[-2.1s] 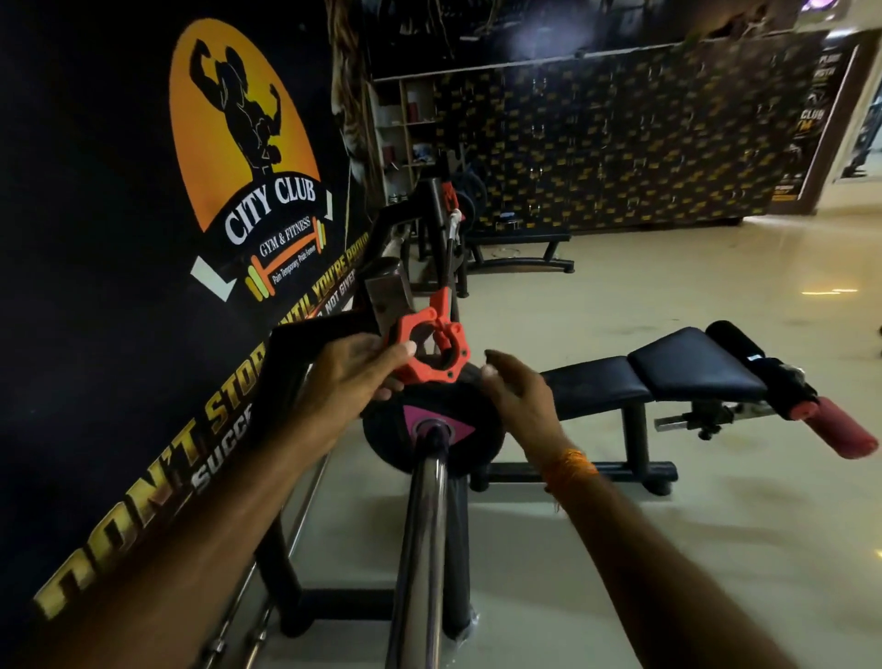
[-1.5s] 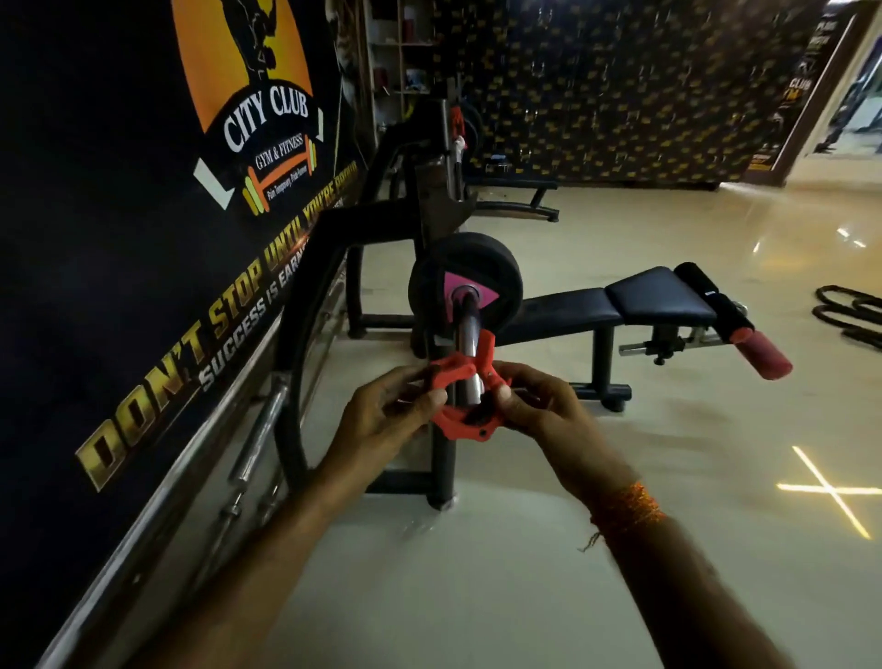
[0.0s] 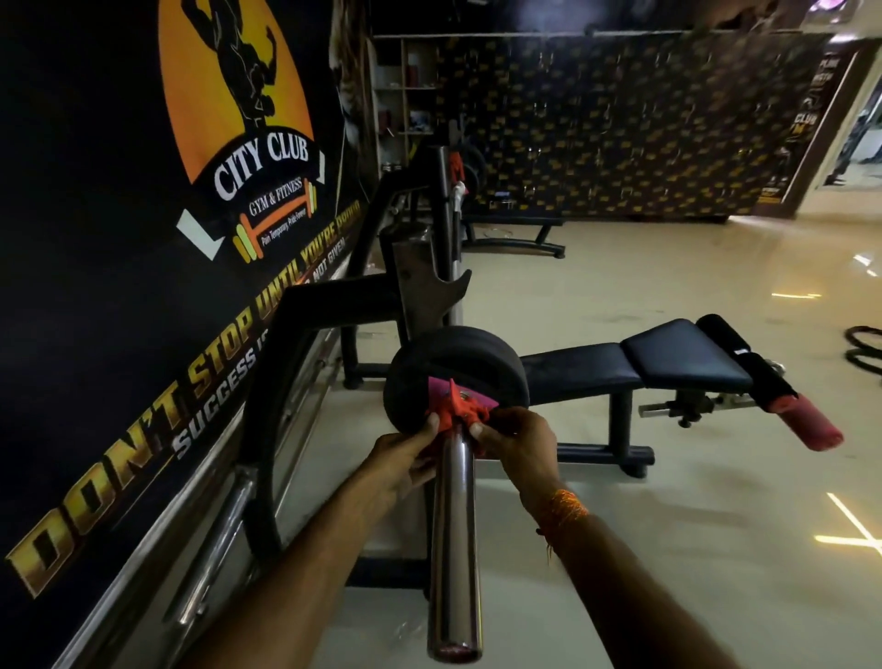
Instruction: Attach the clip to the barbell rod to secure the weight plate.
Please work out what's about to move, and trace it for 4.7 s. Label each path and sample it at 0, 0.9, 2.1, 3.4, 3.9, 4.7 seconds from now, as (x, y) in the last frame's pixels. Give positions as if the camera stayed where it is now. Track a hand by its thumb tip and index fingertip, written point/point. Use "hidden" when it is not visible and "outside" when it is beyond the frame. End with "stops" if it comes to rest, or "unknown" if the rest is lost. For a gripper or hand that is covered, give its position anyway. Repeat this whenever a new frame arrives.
red barbell collar clip: (459, 408) (455, 404) (459, 409) (518, 465) hidden hidden
left hand: (443, 421)/(445, 433) (439, 414)/(447, 424) (442, 402)/(439, 414) outside outside outside
right hand: (471, 428)/(481, 421) (454, 377)/(469, 396) (487, 403)/(483, 417) outside outside outside

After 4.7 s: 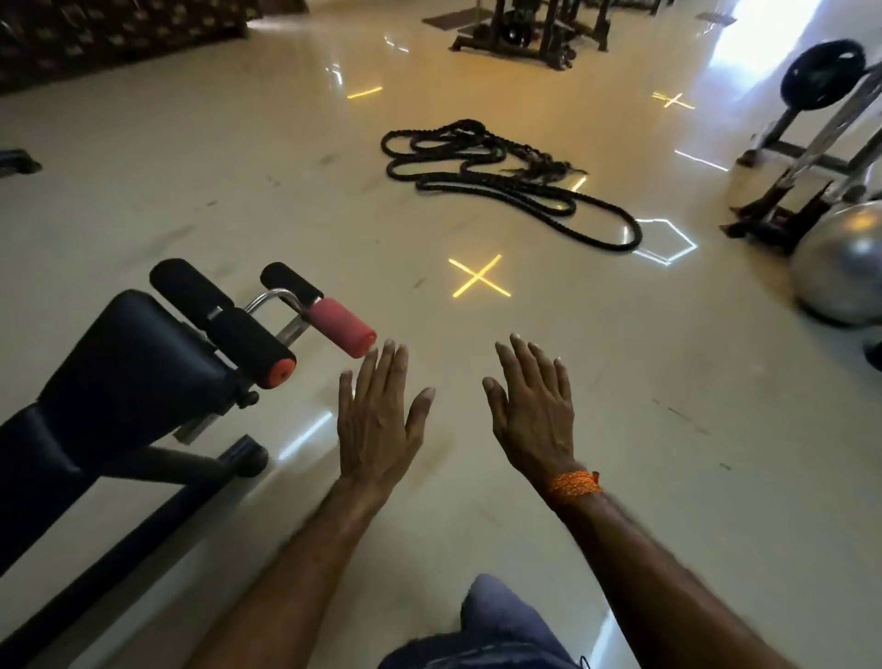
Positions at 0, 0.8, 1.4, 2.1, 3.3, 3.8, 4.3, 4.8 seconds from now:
left hand: (429, 390)/(398, 350) (369, 153)/(348, 142) (253, 91)/(231, 89) (41, 69)/(12, 73) outside outside outside outside
right hand: (493, 380)/(504, 349) (400, 135)/(401, 126) (276, 79)/(272, 73) (56, 56)/(44, 53) outside outside outside outside

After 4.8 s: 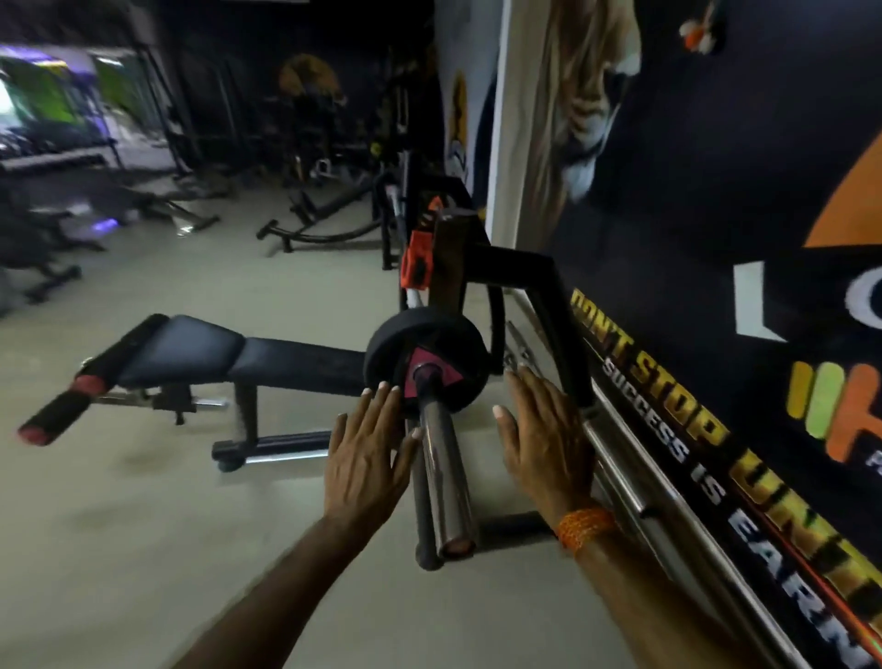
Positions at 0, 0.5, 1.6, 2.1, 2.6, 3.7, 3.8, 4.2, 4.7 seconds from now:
red barbell collar clip: (418, 261) (418, 261) (394, 242) (377, 295) (426, 464) (451, 523) (446, 497) (434, 415) (427, 374)
left hand: (415, 430)/(392, 385) (412, 281)/(387, 266) (399, 241)/(394, 248) (354, 279)/(374, 293) (374, 454)/(414, 455) (429, 538)/(432, 506) (425, 515)/(429, 487) (418, 425)/(430, 440) (415, 383)/(421, 390)
right hand: (501, 406)/(511, 374) (434, 312)/(441, 283) (426, 326)/(424, 298) (423, 290)/(423, 267) (459, 441)/(438, 422) (472, 527)/(471, 477) (466, 506)/(468, 460) (446, 419)/(461, 398) (432, 371)/(446, 379)

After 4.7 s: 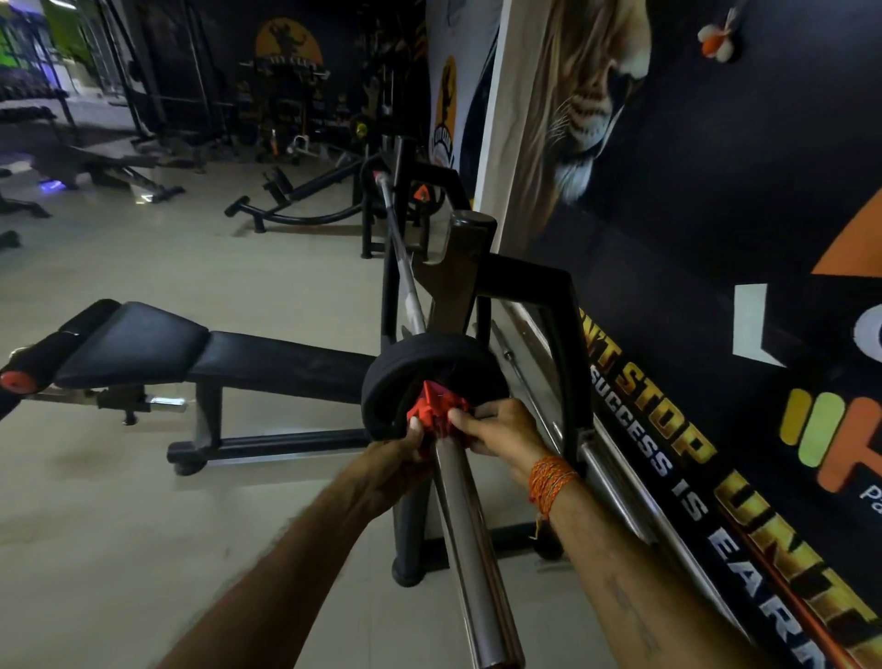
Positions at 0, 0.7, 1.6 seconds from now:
right hand: (448, 414)/(462, 422) (446, 377)/(460, 400) (464, 400)/(467, 416)

